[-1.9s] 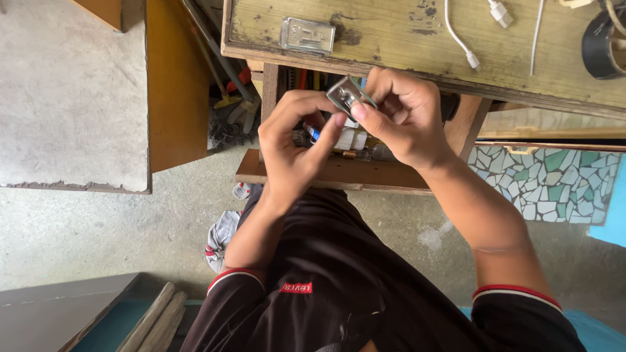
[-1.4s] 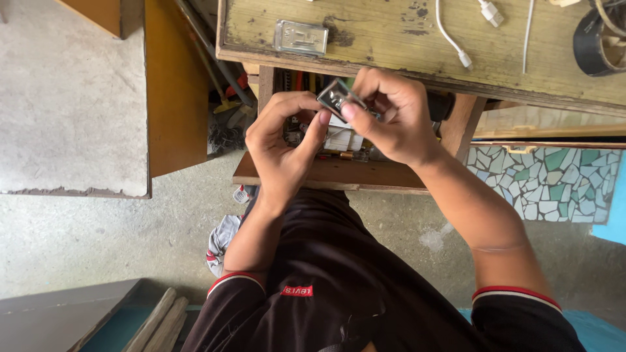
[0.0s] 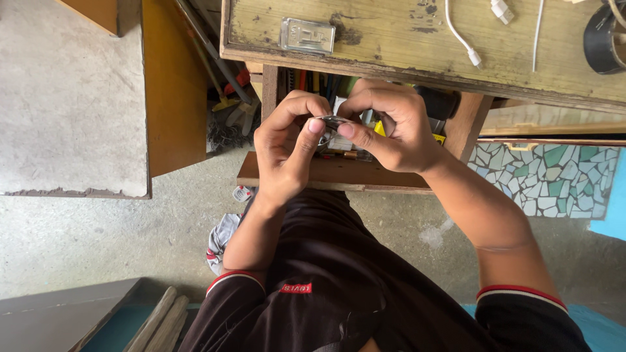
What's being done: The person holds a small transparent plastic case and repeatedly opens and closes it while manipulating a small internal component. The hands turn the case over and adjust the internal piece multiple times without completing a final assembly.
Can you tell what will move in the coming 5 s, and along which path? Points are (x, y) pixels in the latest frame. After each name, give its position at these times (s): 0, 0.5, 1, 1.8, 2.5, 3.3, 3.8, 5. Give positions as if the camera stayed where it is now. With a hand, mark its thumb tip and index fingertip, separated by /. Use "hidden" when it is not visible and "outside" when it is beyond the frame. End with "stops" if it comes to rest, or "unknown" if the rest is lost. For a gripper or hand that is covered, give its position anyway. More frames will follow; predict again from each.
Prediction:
small transparent plastic case: (335, 121) (348, 118) (350, 112) (358, 125) (354, 120) (353, 132) (350, 123) (353, 116)
left hand: (322, 121)/(325, 116) (329, 128)/(329, 116) (331, 123)/(330, 113) (341, 136)/(341, 127) (347, 140)/(335, 123) (346, 138)/(332, 136) (344, 133)/(331, 128) (338, 127)/(331, 120)
right hand: (342, 131)/(347, 121) (354, 122)/(359, 120) (353, 115)/(353, 109) (365, 125)/(365, 125) (367, 117)/(369, 120) (365, 139)/(367, 135) (360, 123)/(364, 123) (353, 129)/(352, 118)

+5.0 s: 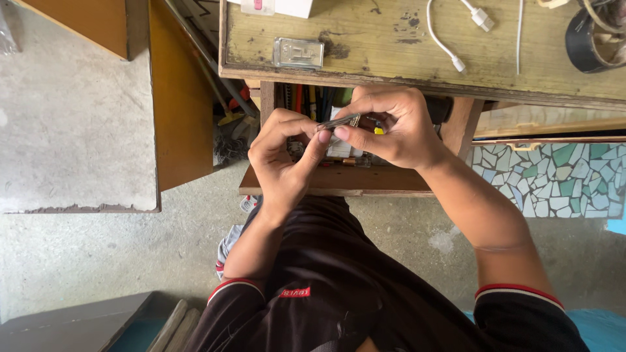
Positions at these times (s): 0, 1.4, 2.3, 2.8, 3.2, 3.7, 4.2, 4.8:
small transparent plastic case: (339, 122) (340, 128) (338, 125) (331, 123) (332, 124) (326, 128) (323, 128) (326, 133)
left hand: (327, 133)/(319, 127) (328, 130)/(319, 132) (324, 132)/(316, 126) (319, 135)/(316, 125) (323, 137)/(316, 127) (323, 138)/(316, 128) (318, 135)/(311, 126) (298, 128)/(311, 118)
right hand: (341, 134)/(339, 124) (347, 141)/(353, 142) (341, 140)/(341, 134) (344, 132)/(345, 131) (345, 129)/(347, 131) (340, 137)/(346, 134) (337, 142)/(340, 129) (350, 141)/(350, 128)

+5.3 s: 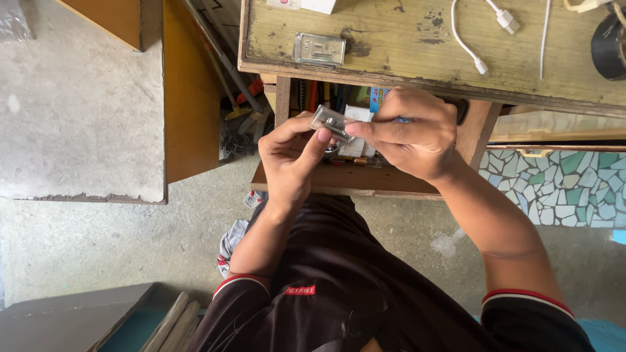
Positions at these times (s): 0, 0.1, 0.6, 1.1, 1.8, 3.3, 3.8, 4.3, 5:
small transparent plastic case: (335, 124) (336, 123) (350, 122) (352, 131) (350, 127) (354, 138) (350, 129) (348, 128) (361, 127)
left hand: (328, 134)/(330, 124) (326, 132)/(327, 122) (335, 133)/(334, 120) (338, 140)/(339, 132) (333, 132)/(335, 124) (348, 152)/(345, 140) (338, 137)/(337, 131) (332, 133)/(335, 132) (347, 138)/(340, 127)
right hand: (355, 132)/(355, 127) (364, 116)/(358, 114) (356, 125)/(355, 116) (363, 134)/(366, 134) (359, 129)/(361, 121) (368, 131)/(368, 136) (361, 127)/(362, 125) (356, 129)/(358, 126) (355, 139)/(359, 134)

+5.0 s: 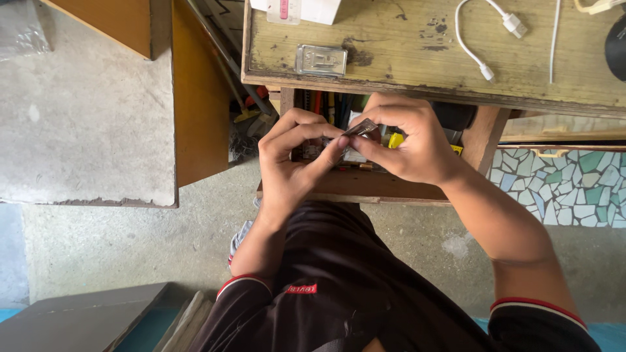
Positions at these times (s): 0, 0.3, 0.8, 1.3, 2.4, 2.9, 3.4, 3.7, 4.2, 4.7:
small transparent plastic case: (359, 130) (351, 123) (342, 122) (341, 123) (342, 121) (343, 121) (340, 120) (338, 122) (338, 129) (339, 128)
left hand: (345, 142)/(337, 131) (343, 138)/(335, 127) (340, 133)/(334, 124) (339, 138)/(335, 132) (334, 132)/(330, 124) (335, 129)/(327, 126) (335, 131)/(328, 130) (338, 135)/(329, 127) (342, 133)/(323, 136) (334, 132)/(324, 126)
right hand: (353, 142)/(357, 137) (356, 134)/(356, 132) (350, 137)/(354, 132) (350, 137)/(354, 133) (352, 139)/(354, 136) (359, 135)/(357, 126) (353, 137)/(351, 123) (355, 135)/(353, 125) (357, 140)/(359, 137) (354, 148)/(351, 138)

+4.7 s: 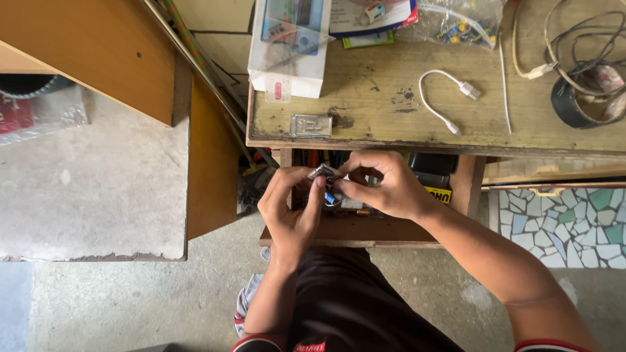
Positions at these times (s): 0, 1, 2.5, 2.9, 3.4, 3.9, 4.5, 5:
left hand: (321, 176)/(312, 171) (326, 181)/(305, 192) (323, 182)/(309, 185) (325, 181)/(299, 166) (322, 175)/(304, 163) (328, 181)/(309, 162) (338, 184)/(314, 174) (340, 185)/(319, 169)
right hand: (341, 189)/(337, 180) (343, 184)/(344, 181) (341, 186)/(346, 185) (342, 183)/(345, 175) (342, 180)/(343, 168) (346, 172)/(352, 172) (346, 173)/(352, 175) (349, 173)/(354, 177)

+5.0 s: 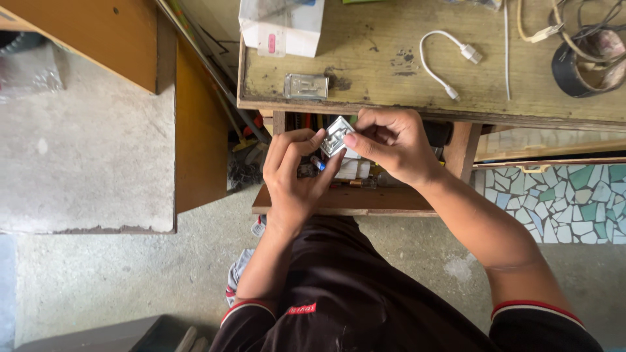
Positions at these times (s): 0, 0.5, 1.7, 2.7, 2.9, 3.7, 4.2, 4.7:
small transparent plastic case: (336, 136) (337, 138) (338, 135) (339, 131) (339, 130) (338, 147) (323, 142) (330, 153)
left hand: (340, 153)/(319, 135) (336, 153)/(321, 143) (333, 146)/(329, 126) (340, 148)/(326, 126) (341, 143)/(329, 125) (337, 157)/(328, 134) (320, 156)/(313, 138) (321, 157)/(315, 149)
right hand: (350, 140)/(354, 145) (350, 147)/(354, 152) (351, 143)/(358, 149) (356, 134)/(358, 142) (357, 134)/(361, 140) (346, 144)/(359, 147) (341, 161)/(333, 125) (343, 152)/(344, 146)

